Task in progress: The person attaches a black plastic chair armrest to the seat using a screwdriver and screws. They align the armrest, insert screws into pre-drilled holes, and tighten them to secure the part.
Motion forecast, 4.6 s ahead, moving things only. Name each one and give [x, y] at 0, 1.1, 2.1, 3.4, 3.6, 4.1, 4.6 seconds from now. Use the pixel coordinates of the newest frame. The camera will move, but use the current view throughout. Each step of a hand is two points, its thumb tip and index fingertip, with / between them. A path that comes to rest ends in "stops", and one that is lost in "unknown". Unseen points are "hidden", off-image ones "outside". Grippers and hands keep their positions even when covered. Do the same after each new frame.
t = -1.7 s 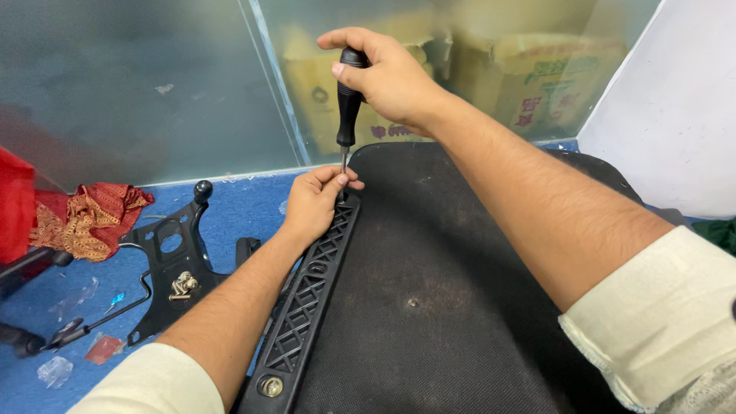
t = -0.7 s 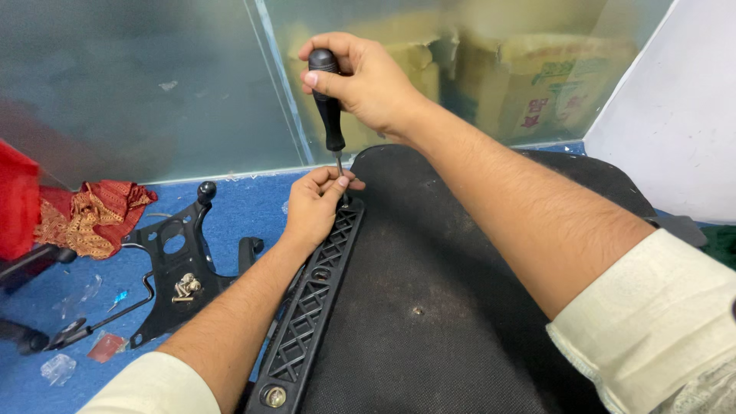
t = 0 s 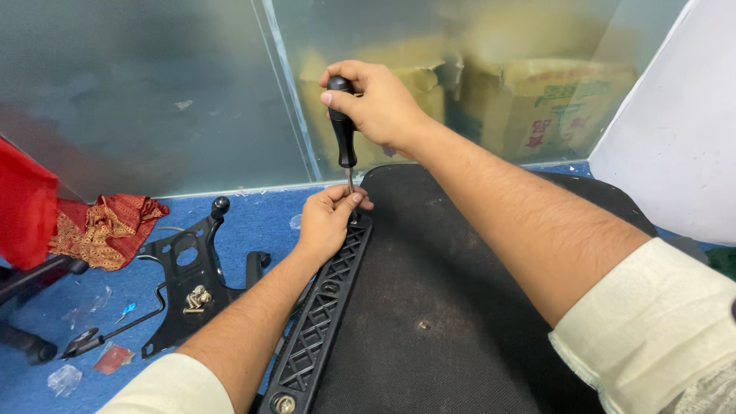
black-handled screwdriver: [345, 144] [351, 147] [353, 145] [365, 140] [399, 120] [378, 252] [387, 254]
left hand: [359, 196]/[366, 197] [357, 196]/[367, 202] [356, 198]/[366, 203] [358, 193]/[369, 190] [351, 192]/[356, 185] [303, 254]/[302, 262] [247, 281]/[233, 287]
right hand: [325, 97]/[322, 86] [341, 100]/[335, 66] [343, 104]/[339, 76] [362, 99]/[373, 76] [409, 50]/[421, 35] [325, 205]/[329, 211] [336, 211]/[341, 222]

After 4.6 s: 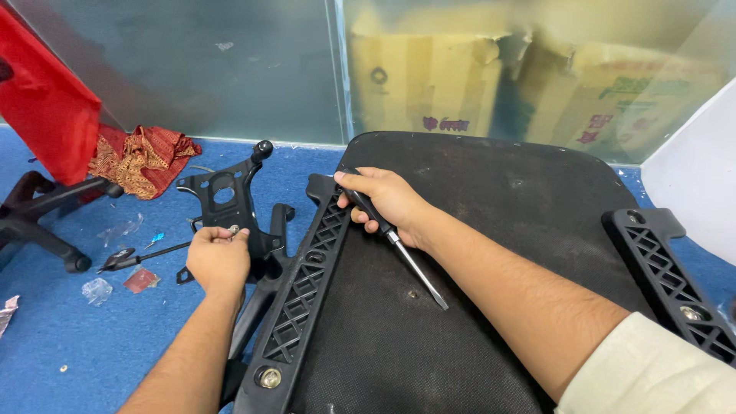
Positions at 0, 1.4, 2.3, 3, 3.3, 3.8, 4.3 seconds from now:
small metal screw: [235, 230] [276, 229] [316, 244] [312, 240] [315, 245] stops
left hand: [246, 233]/[232, 237] [265, 219]/[268, 217] [313, 235]/[314, 227] [304, 238]/[306, 222] [309, 238]/[313, 226] stops

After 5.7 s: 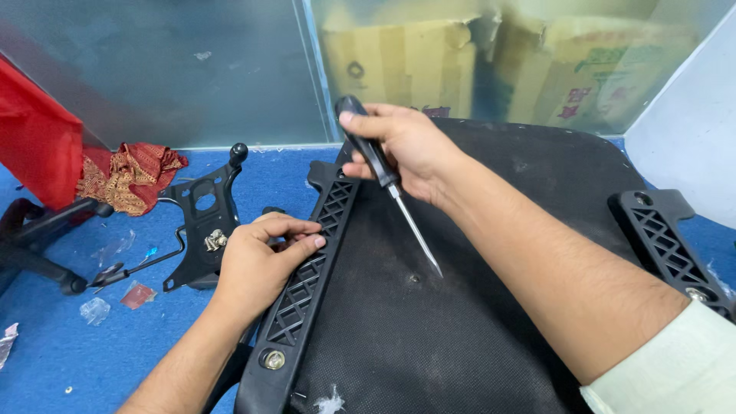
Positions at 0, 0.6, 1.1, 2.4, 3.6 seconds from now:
black-handled screwdriver: [386, 178] [344, 123] [336, 130] [335, 131] [313, 132]
right hand: [345, 114]/[341, 119] [359, 41]/[343, 35] [351, 50]/[334, 48] [343, 56]/[341, 44] [303, 56]/[287, 10]

